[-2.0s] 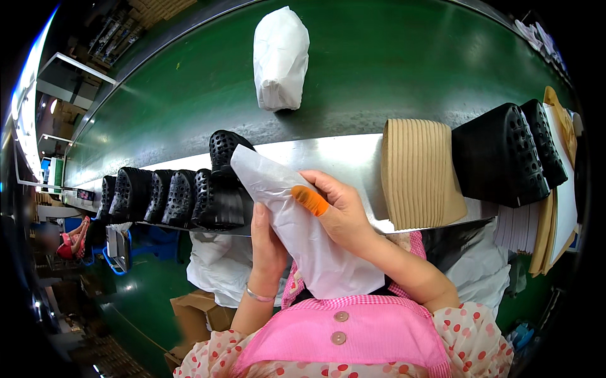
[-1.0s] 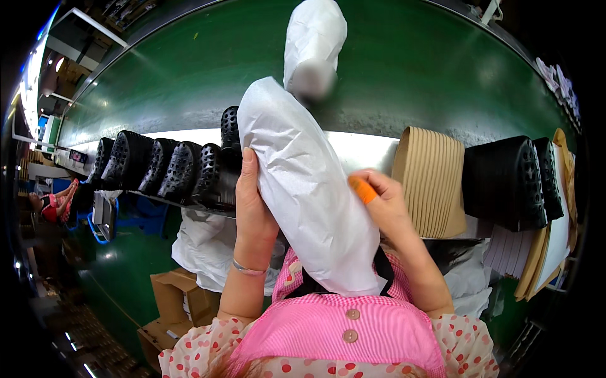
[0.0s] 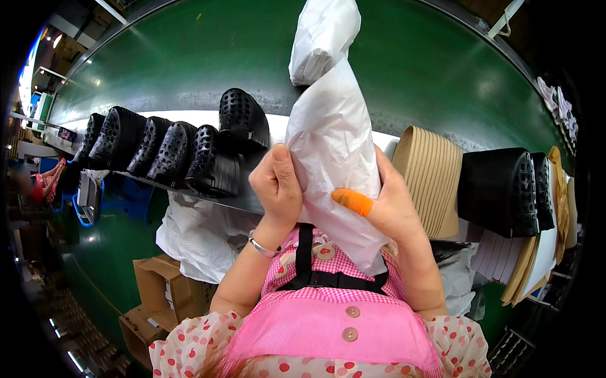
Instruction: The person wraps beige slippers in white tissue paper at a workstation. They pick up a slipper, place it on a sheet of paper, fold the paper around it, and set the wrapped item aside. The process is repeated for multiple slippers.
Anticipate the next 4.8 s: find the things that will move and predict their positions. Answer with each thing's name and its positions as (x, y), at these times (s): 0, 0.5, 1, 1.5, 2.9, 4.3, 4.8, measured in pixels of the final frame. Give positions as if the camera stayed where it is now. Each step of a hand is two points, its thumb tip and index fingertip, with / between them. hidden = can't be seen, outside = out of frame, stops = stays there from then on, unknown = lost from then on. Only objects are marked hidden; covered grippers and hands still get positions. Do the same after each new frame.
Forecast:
slipper wrapped in white tissue paper: (333, 156) (332, 155) (334, 153) (333, 171) (315, 145) (286, 134) (300, 143)
left hand: (282, 146)/(290, 166) (282, 147)/(267, 123) (295, 143)/(316, 137) (287, 159)/(315, 143) (267, 113)/(290, 104) (235, 135)/(270, 113) (251, 140)/(302, 109)
right hand: (334, 195)/(358, 137) (330, 180)/(369, 130) (349, 169)/(352, 137) (388, 167)/(337, 158) (340, 199)/(375, 161) (344, 183)/(344, 165) (371, 192)/(343, 163)

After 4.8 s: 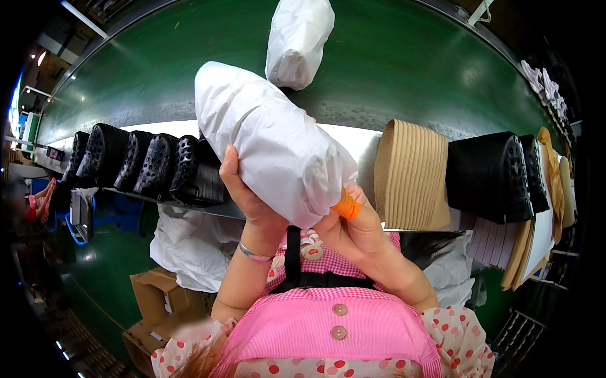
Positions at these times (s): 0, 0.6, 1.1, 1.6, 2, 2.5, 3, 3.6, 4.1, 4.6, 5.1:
slipper wrapped in white tissue paper: (275, 146) (259, 149) (267, 155) (299, 178) (333, 227) (331, 231) (334, 233) (339, 243) (347, 200) (338, 171) (280, 64)
left hand: (226, 148)/(277, 112) (215, 157)/(284, 128) (227, 173)/(306, 148) (275, 211)/(308, 173) (317, 250)/(342, 211) (306, 257)/(338, 221) (302, 159)/(326, 159) (289, 197)/(313, 192) (320, 215)/(303, 162) (322, 233)/(302, 162) (285, 119)/(258, 84)
right hand: (350, 190)/(319, 163) (341, 199)/(325, 176) (348, 218)/(305, 207) (368, 228)/(360, 202) (335, 183)/(338, 131) (341, 112)/(316, 145) (347, 138)/(325, 150) (349, 158)/(333, 159) (373, 112)/(359, 114) (379, 89)/(365, 91) (402, 114)/(389, 100)

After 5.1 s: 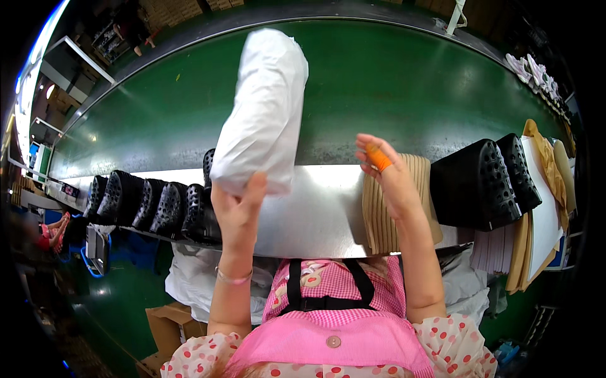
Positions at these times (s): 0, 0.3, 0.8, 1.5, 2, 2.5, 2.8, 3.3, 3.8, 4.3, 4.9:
slipper wrapped in white tissue paper: (260, 123) (274, 75) (276, 78) (270, 83) (263, 86) stops
beige slipper form: hidden hidden hidden hidden hidden (369, 200) (340, 194) (329, 215) (320, 140) (305, 140) (342, 188)
white tissue paper sheet: hidden hidden hidden hidden hidden hidden hidden hidden hidden (539, 190) (548, 202)
left hand: (263, 171)/(242, 143) (295, 113)/(263, 80) (279, 98)/(258, 85) (279, 107)/(235, 89) (275, 139)/(244, 127) (360, 174)/(366, 177) (322, 171)/(327, 178) (308, 172)/(326, 173) (300, 118)/(296, 118) (287, 113)/(299, 119) (328, 159)/(337, 161)
right hand: (371, 149)/(360, 137) (348, 140)/(339, 126) (290, 59)/(288, 46) (350, 113)/(345, 84) (415, 215)/(413, 196) (369, 199)/(370, 171) (370, 197)/(374, 175) (402, 228)/(398, 213) (443, 257)/(446, 242) (540, 208)/(543, 204) (561, 149)/(560, 147)

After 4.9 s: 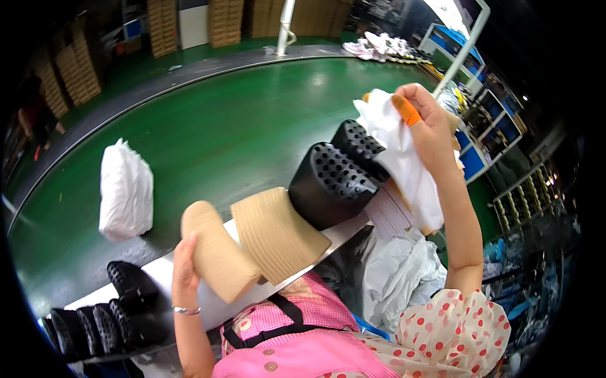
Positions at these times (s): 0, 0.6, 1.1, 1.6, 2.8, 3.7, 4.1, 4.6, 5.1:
beige slipper form: (218, 250) (157, 226) (163, 231) (143, 316) (137, 315) (169, 294) (194, 289) (125, 314) (127, 242)
white tissue paper sheet: (405, 156) (212, 255) (208, 271) (179, 288) (186, 273) (202, 255) (226, 251) (162, 229) (173, 344)
white tissue paper sheet: hidden (279, 214) (255, 227) (205, 244) (410, 128) (415, 144) (399, 151) stops
left hand: (193, 233)/(203, 230) (170, 255)/(184, 245) (163, 253)/(176, 246) (124, 324)/(131, 308) (118, 296)/(127, 271) (129, 290)/(140, 266) (162, 292)/(169, 261) (101, 331)/(86, 295) (98, 253)/(110, 230)
right hand: (395, 104)/(393, 103) (239, 350)/(224, 343) (236, 246)/(232, 232) (251, 230)/(229, 217) (437, 121)/(427, 104) (431, 132)/(424, 117) (282, 255)/(262, 214) (222, 203)/(204, 191) (187, 312)/(154, 317)

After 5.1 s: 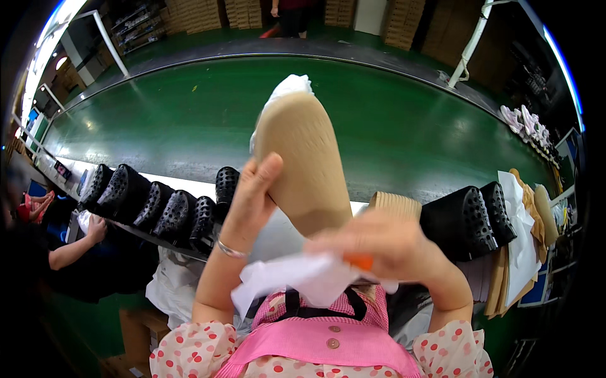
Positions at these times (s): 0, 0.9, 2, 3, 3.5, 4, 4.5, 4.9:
white tissue paper sheet: (298, 276) (305, 232) (328, 212) (327, 221) (346, 214) (343, 209) (337, 211) (321, 209)
left hand: (268, 153)/(285, 142) (289, 165)/(315, 168) (299, 150)/(308, 148) (295, 148)/(315, 152) (319, 179)/(321, 191) (317, 182)/(313, 182) (323, 184)/(328, 179) (296, 171)/(314, 167)
right hand: (341, 256)/(317, 244) (361, 168)/(347, 162) (379, 166)/(373, 144) (325, 202)/(359, 156) (351, 184)/(367, 159) (353, 178)/(371, 154) (348, 178)/(352, 161) (361, 184)/(330, 183)

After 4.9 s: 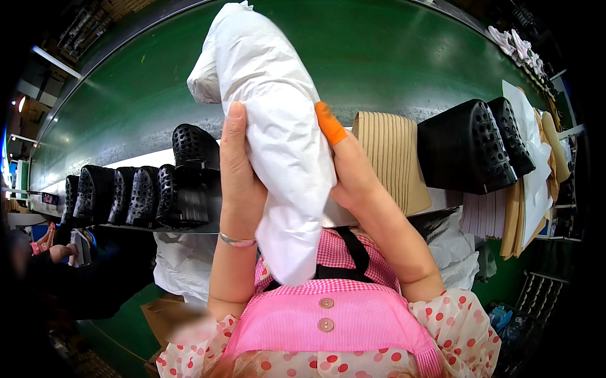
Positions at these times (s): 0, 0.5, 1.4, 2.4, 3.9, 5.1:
white tissue paper sheet: (279, 146) (276, 147) (263, 118) (243, 102) (234, 109) (205, 110)
left hand: (233, 107)/(262, 96) (218, 123)/(257, 99) (218, 92)/(235, 83) (205, 124)/(217, 88) (184, 115)/(209, 90) (190, 143)/(218, 109)
right hand: (322, 102)/(284, 110) (328, 110)/(281, 125) (314, 158)/(328, 111) (407, 137)/(333, 117) (311, 166)/(314, 145) (310, 157)/(304, 150)

